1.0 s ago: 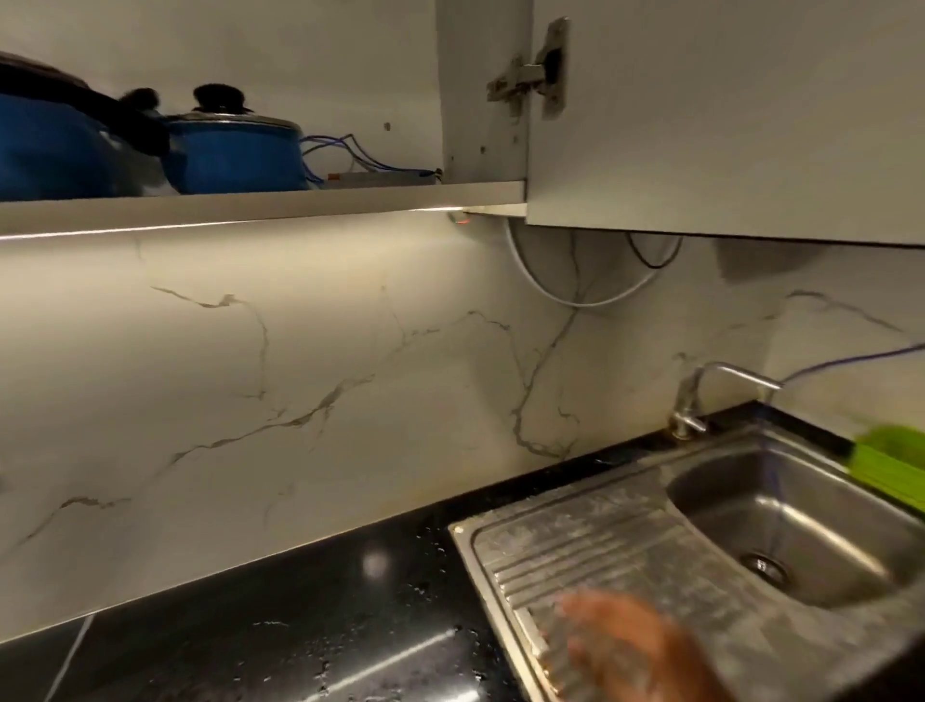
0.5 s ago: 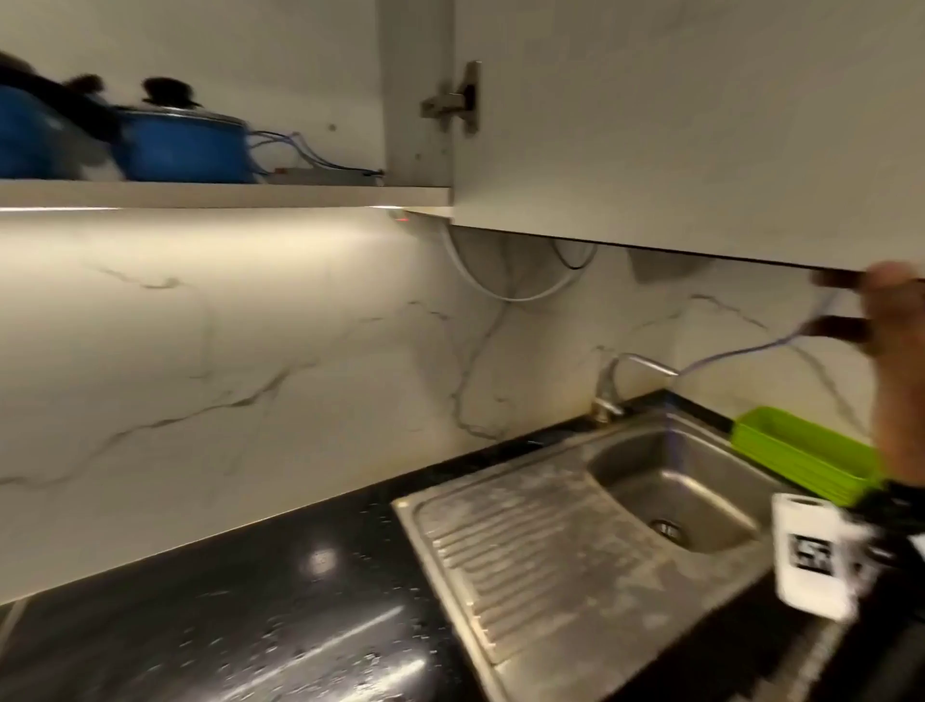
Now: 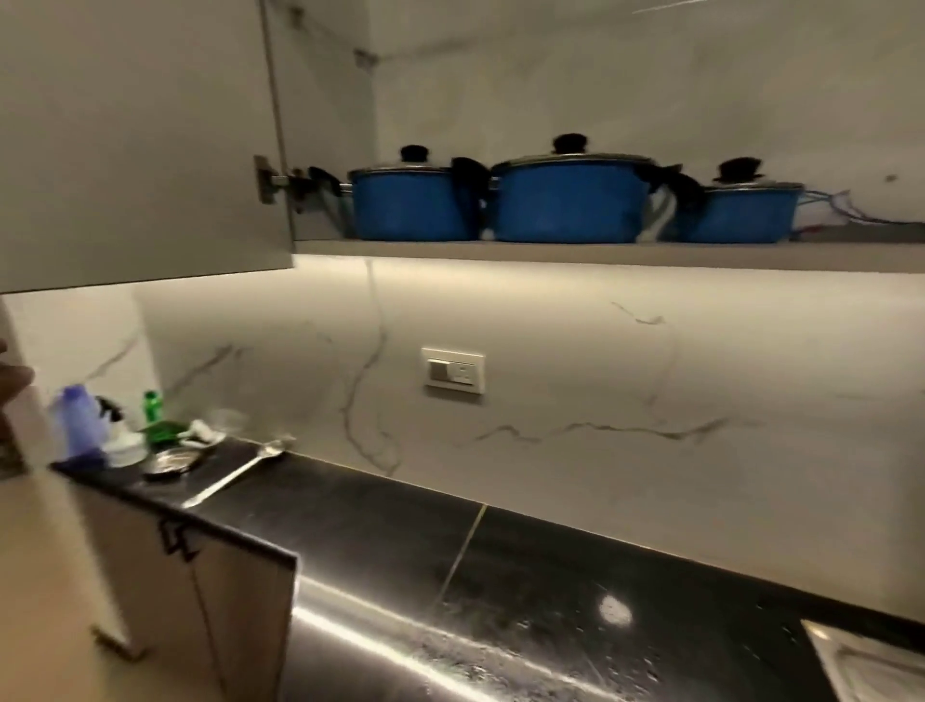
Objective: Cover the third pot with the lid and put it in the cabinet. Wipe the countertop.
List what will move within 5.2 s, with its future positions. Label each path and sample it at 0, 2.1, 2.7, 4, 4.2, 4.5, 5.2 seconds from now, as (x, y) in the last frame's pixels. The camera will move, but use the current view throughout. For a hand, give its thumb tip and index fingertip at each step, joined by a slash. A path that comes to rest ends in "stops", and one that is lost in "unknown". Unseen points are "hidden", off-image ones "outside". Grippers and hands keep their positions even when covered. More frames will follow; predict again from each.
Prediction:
brown cabinet door: hidden (848, 79) (773, 110) (749, 152) (784, 138) (799, 153) hidden
brown cabinet door: (133, 142) (358, 127) (411, 124) (446, 158) (440, 149) (439, 159) hidden

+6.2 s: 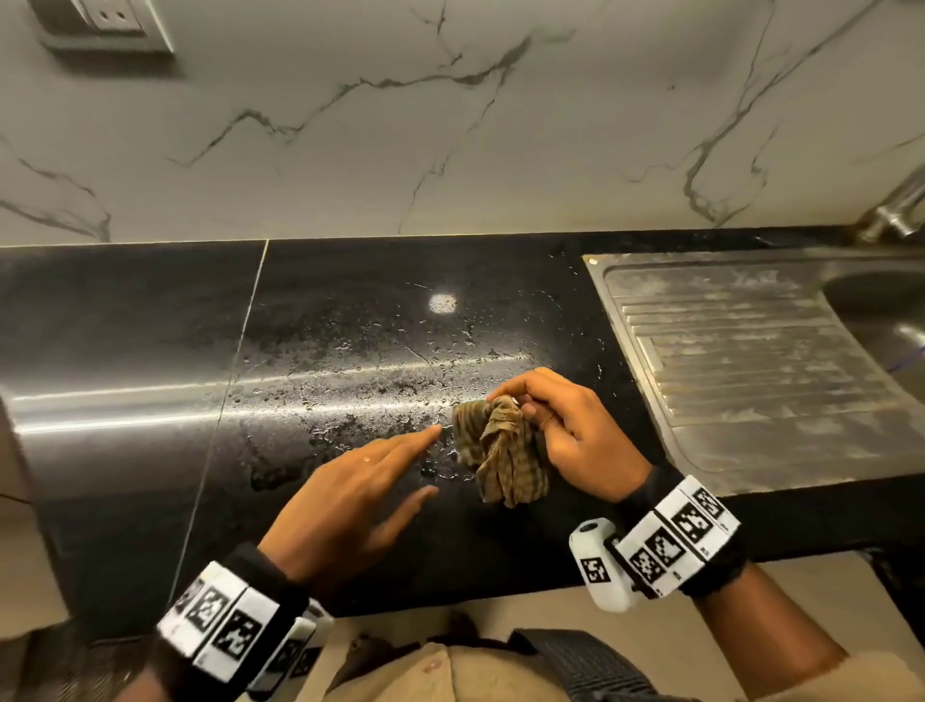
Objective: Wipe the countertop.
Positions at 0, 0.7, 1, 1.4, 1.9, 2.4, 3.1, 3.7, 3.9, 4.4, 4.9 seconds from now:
striped tan cloth: (500, 450) (392, 472) (343, 520) (184, 555) (81, 452) (64, 417) (78, 279) (125, 290) (165, 261) (90, 496) (184, 278)
left hand: (435, 489)/(440, 425) (399, 439)/(390, 453) (323, 536)/(308, 500) (147, 533)/(145, 511) (91, 410)/(101, 387) (29, 377)/(13, 332) outside/(2, 330) (1, 368)/(1, 329) (8, 371)/outside (13, 374)/(3, 329) (19, 373)/(1, 332)
right hand: (529, 408)/(495, 399) (443, 465)/(427, 433) (396, 487)/(376, 471) (258, 518)/(251, 502) (162, 457)/(159, 415) (100, 432)/(71, 403) (109, 302)/(103, 277) (149, 309)/(158, 282) (183, 282)/(194, 254) (92, 553)/(75, 495) (201, 296)/(218, 265)

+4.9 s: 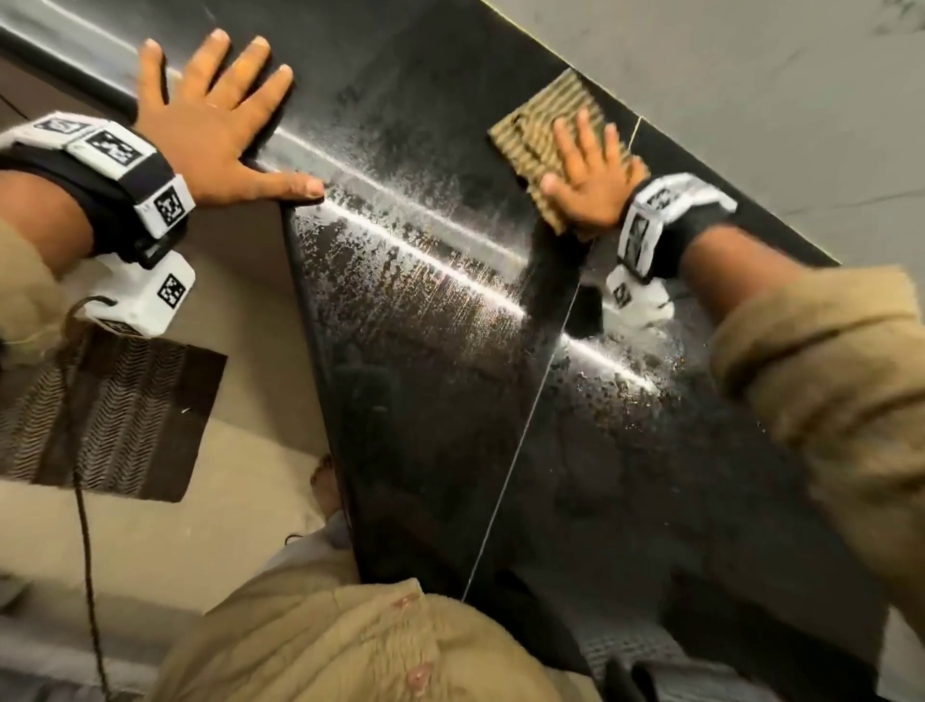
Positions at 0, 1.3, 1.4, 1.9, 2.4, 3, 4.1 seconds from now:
striped tan cloth: (556, 145) (465, 499) (500, 424) (646, 169) (563, 427) (545, 546) (657, 379)
left hand: (326, 189)/(287, 73) (434, 343)/(402, 245) (438, 342)/(388, 247) (455, 360)/(391, 249) (451, 365)/(392, 253) (444, 370)/(390, 252) (439, 341)/(375, 237)
right hand: (545, 172)/(574, 125) (474, 544)/(457, 474) (514, 462)/(499, 399) (648, 194)/(651, 151) (553, 484)/(553, 408) (542, 592)/(544, 513) (640, 421)/(644, 358)

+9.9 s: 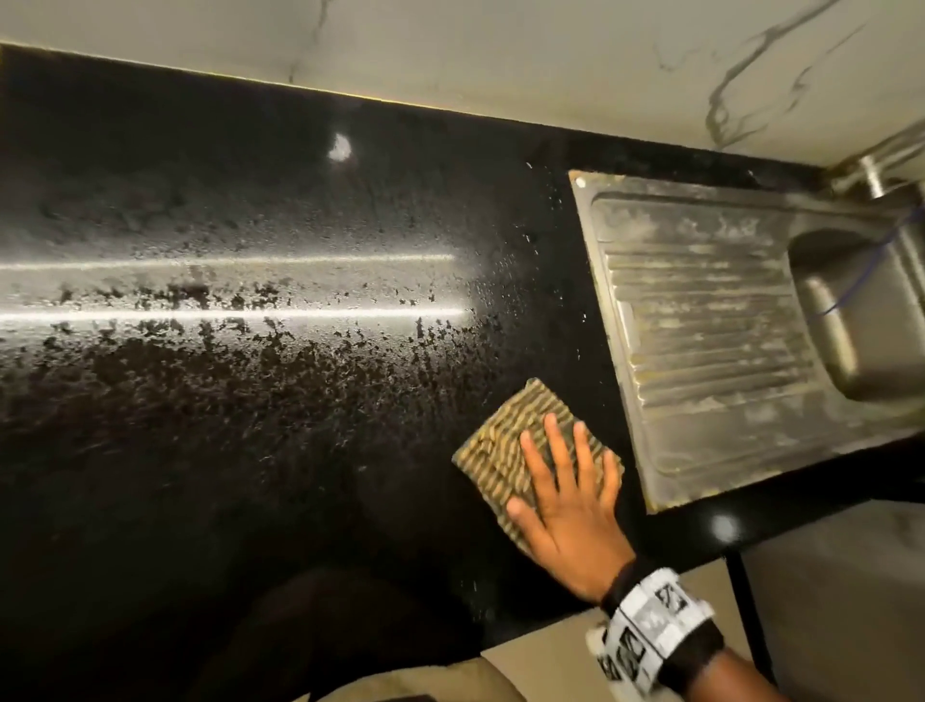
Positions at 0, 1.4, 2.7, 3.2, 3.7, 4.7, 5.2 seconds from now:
striped tan cloth: hidden (130, 96) (453, 183) (425, 221) outside (577, 357) (14, 386)

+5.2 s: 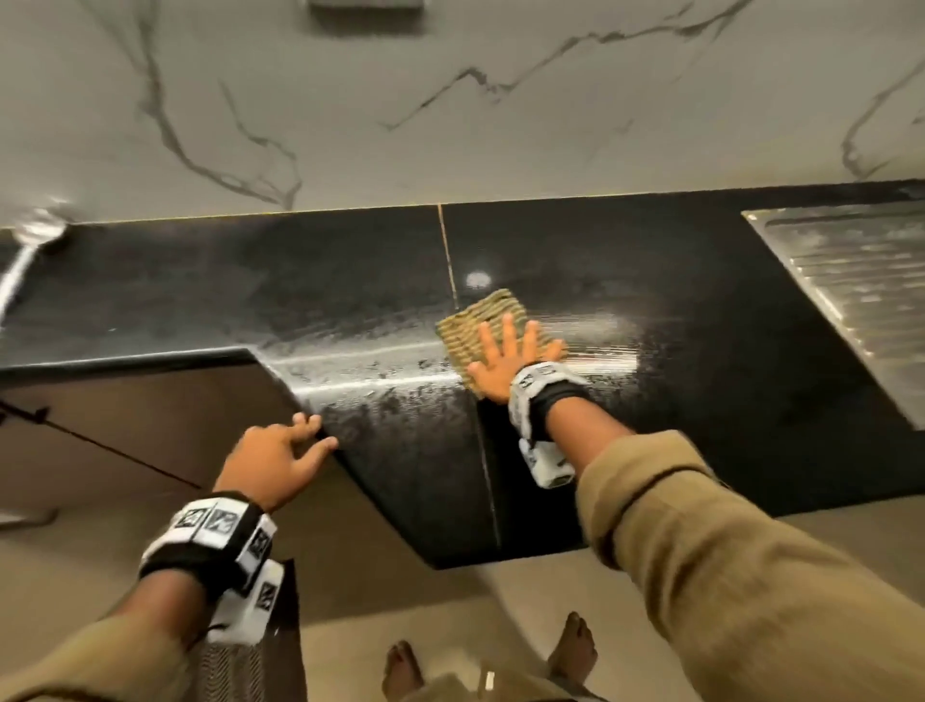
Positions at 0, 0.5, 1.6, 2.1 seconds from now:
striped tan cloth: (487, 336) (350, 402) (757, 437) (426, 485)
left hand: (321, 443)/(310, 422) (312, 440)/(294, 404) (362, 488)/(332, 457) (340, 473)/(326, 460)
right hand: (466, 365)/(479, 326) (342, 432)/(338, 390) (724, 453)/(742, 418) (422, 530)/(415, 471)

